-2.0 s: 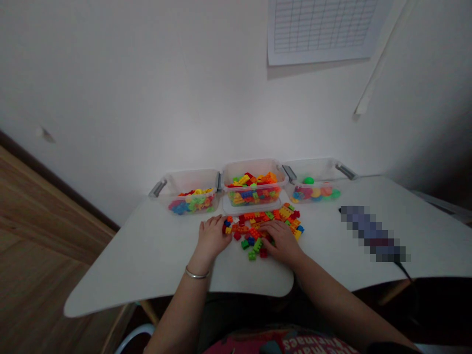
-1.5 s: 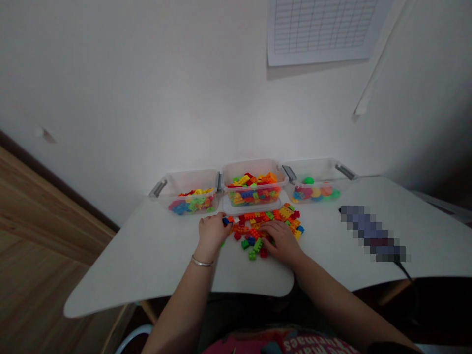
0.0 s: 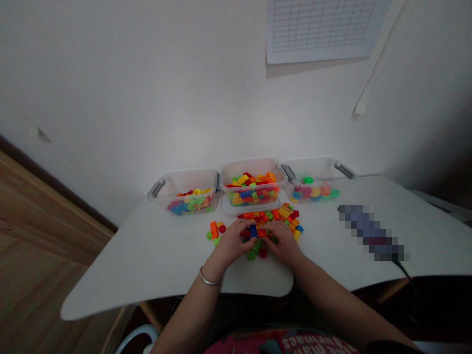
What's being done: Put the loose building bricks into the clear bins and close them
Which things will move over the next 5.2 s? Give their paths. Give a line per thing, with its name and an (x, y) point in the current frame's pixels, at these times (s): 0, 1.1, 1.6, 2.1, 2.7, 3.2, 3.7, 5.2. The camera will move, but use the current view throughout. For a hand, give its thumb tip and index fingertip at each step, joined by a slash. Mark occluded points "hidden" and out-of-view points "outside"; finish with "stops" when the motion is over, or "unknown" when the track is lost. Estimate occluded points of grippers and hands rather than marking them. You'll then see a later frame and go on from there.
small blue brick: (252, 231) hidden (245, 184) stops
small red brick: hidden hidden hidden (254, 235) (228, 181) (234, 175) hidden hidden
left hand: (252, 239)/(257, 224) (247, 180)/(241, 175) (264, 221)/(263, 213) (261, 234)/(261, 229) (237, 181)/(236, 175) (236, 178)/(235, 178) (224, 180)/(226, 174) (215, 234)/(215, 222)

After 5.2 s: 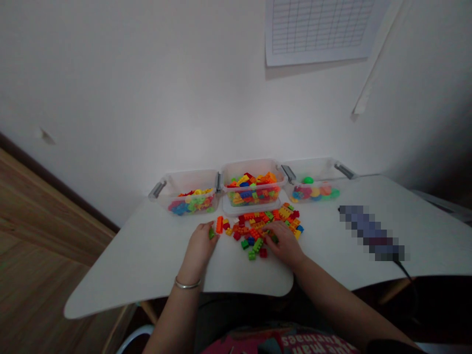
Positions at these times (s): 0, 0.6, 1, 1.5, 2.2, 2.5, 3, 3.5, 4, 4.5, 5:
small lime green brick: (212, 233) (217, 223) (223, 189) (236, 175) hidden hidden hidden hidden hidden hidden hidden
long orange brick: (219, 225) (219, 225) (219, 225) (219, 225) (219, 225) (220, 220) (218, 224) (253, 228) (252, 225) (258, 182) (255, 174)
left hand: (215, 234)/(215, 222) (221, 227)/(220, 217) (223, 192)/(223, 184) (237, 177)/(240, 172) (225, 195)/(224, 193) (223, 223)/(220, 216) (216, 228)/(215, 222) (250, 235)/(253, 228) (249, 232)/(253, 227) (248, 229)/(249, 213) (251, 239)/(255, 226)
right hand: (267, 235)/(262, 232) (267, 235)/(262, 234) (267, 236)/(262, 234) (268, 235)/(263, 235) (268, 235)/(262, 236) (267, 235)/(261, 237) (266, 235)/(261, 236) (268, 232)/(265, 223) (263, 231)/(260, 225) (270, 189)/(272, 184) (260, 179)/(262, 175)

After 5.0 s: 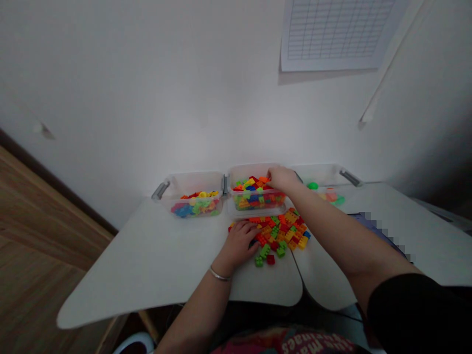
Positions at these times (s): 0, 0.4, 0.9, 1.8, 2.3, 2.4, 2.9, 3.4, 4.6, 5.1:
bright orange brick: hidden hidden (259, 222) (261, 223) (262, 209) (269, 196) (263, 176) (264, 181) hidden hidden
left hand: (259, 244)/(263, 231) (256, 240)/(259, 231) (252, 235)/(255, 225) (248, 232)/(252, 224) (249, 231)/(254, 225) stops
right hand: (268, 183)/(269, 179) (275, 190)/(273, 186) (265, 227)/(257, 220) (263, 225)/(261, 221) (267, 211)/(266, 207) (274, 198)/(272, 193) (265, 180)/(267, 178) (280, 179)/(277, 179) (296, 224)/(297, 214) (303, 215)/(295, 211)

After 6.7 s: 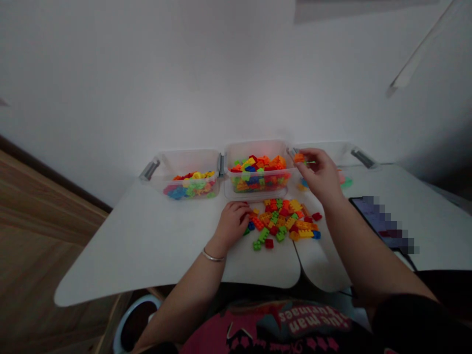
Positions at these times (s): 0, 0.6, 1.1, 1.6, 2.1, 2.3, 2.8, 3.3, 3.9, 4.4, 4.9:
small light orange brick: (299, 158) (270, 155) hidden hidden hidden hidden hidden hidden hidden hidden hidden
golden yellow brick: hidden hidden hidden hidden (265, 216) (265, 217) (266, 216) (289, 175) (274, 163) (270, 166) (270, 166)
right hand: (296, 164)/(297, 154) (271, 159)/(267, 156) (271, 173)/(265, 168) (263, 227)/(259, 217) (269, 218)/(262, 213) (268, 218)/(263, 214) (269, 217)/(266, 217) (293, 179)/(291, 179) (270, 164)/(272, 167) (263, 198)/(258, 196) (256, 217)/(250, 213)

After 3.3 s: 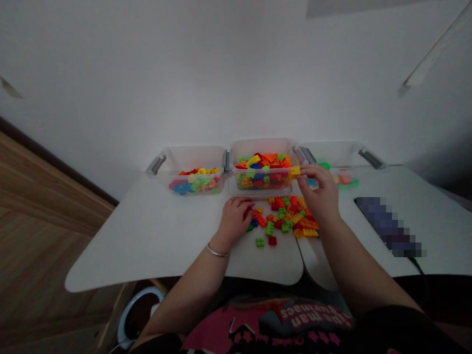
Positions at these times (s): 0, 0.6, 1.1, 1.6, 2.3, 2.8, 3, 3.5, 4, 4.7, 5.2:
golden yellow brick: (295, 172) (279, 160) (275, 162) (275, 162) (275, 162) (275, 162) (275, 162) hidden hidden hidden hidden
small golden yellow brick: (260, 209) (260, 209) (260, 209) (261, 208) (264, 207) (271, 199) (283, 184) (283, 160) (282, 161) hidden hidden
right hand: (300, 176)/(297, 176) (276, 161)/(278, 164) (268, 194)/(263, 193) (260, 213)/(254, 209) (264, 210)/(260, 203) (272, 203)/(272, 196) (284, 189)/(288, 182) (282, 160)/(281, 158) (281, 162)/(280, 160) (271, 217)/(270, 210) (270, 216)/(271, 211)

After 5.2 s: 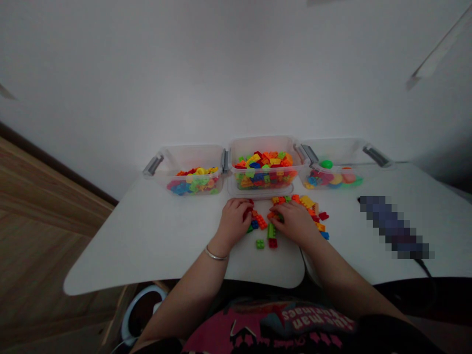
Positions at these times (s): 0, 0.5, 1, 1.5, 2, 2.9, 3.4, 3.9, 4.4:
left hand: (249, 212)/(254, 208) (254, 213)/(259, 208) (263, 222)/(270, 215) (261, 220)/(265, 211) (262, 223)/(267, 213) (257, 221)/(259, 205) (254, 216)/(258, 207) stops
right hand: (271, 217)/(271, 211) (266, 214)/(265, 210) (269, 217)/(269, 209) (273, 218)/(273, 211) (278, 213)/(274, 206) (271, 160)/(276, 161) (274, 176)/(270, 171) (263, 212)/(257, 204) (262, 212)/(261, 206)

